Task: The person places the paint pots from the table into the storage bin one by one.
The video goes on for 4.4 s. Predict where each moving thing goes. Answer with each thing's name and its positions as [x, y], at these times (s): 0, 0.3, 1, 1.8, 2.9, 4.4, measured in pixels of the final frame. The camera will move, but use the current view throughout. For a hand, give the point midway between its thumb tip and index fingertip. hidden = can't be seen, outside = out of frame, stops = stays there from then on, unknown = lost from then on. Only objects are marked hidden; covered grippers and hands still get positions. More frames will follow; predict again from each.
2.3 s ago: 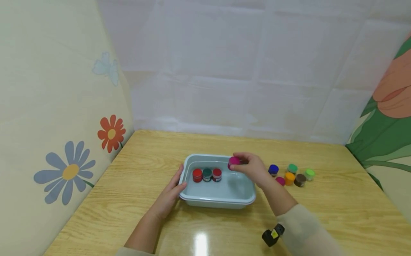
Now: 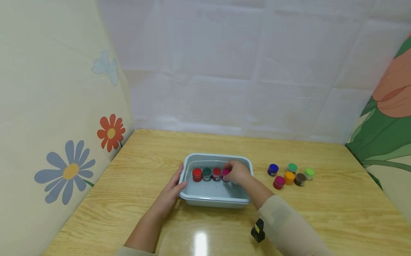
right hand: [210, 172] [210, 168] [223, 159] [253, 161] [266, 175] [260, 177]

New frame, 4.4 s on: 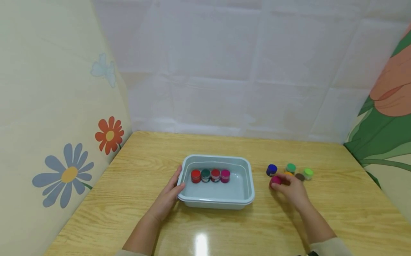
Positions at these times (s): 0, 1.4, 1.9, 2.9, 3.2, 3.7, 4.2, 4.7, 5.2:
magenta paint pot: [275, 183] [232, 166] [215, 171] [197, 180] [196, 183] stops
right hand: [259, 178] [216, 163] [199, 168] [182, 178] [180, 181] [179, 182] [182, 178] [195, 169] [216, 162]

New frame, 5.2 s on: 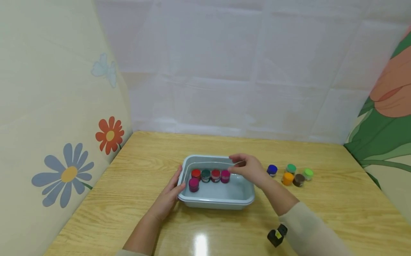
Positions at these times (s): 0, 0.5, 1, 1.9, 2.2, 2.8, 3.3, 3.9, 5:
brown paint pot: [299, 180] [299, 180] [299, 180] [299, 180] [298, 180] [299, 180] [301, 170] [278, 163] [225, 170]
right hand: [216, 162] [243, 160] [270, 164] [284, 173] [285, 175] [286, 175] [285, 165] [262, 158] [210, 168]

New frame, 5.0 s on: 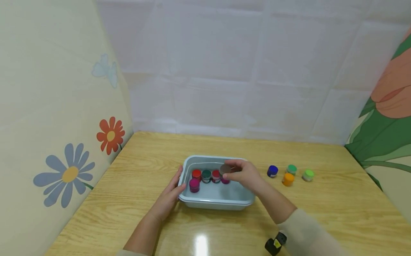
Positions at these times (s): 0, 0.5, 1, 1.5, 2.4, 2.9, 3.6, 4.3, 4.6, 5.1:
brown paint pot: [225, 171] [212, 176] [206, 182] [205, 185] stops
right hand: [211, 168] [197, 175] [192, 181] [191, 182] [200, 170] [221, 161] [258, 161] [272, 170] [273, 174] [273, 176]

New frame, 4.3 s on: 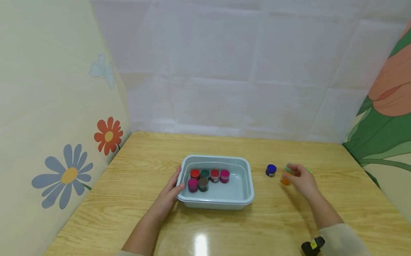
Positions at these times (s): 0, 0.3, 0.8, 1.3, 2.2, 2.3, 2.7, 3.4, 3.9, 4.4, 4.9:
orange paint pot: [286, 179] [287, 179] [287, 178] [286, 175] [265, 163] [262, 163] [241, 164] [221, 173] [215, 180] [215, 182] [213, 184]
right hand: [271, 169] [272, 173] [272, 175] [270, 171] [248, 160] [246, 160] [226, 162] [205, 171] [200, 178] [200, 181] [200, 182]

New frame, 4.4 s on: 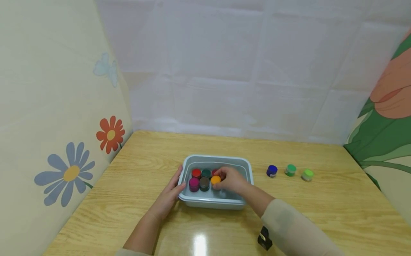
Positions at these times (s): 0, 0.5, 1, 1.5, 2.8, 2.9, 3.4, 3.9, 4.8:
blue paint pot: [272, 171] [272, 171] [272, 171] [272, 171] [272, 171] [272, 171] [272, 171] [271, 170] [264, 160]
right hand: [201, 181] [201, 182] [202, 179] [216, 164] [257, 163] [257, 164] [257, 167] [255, 166] [248, 156]

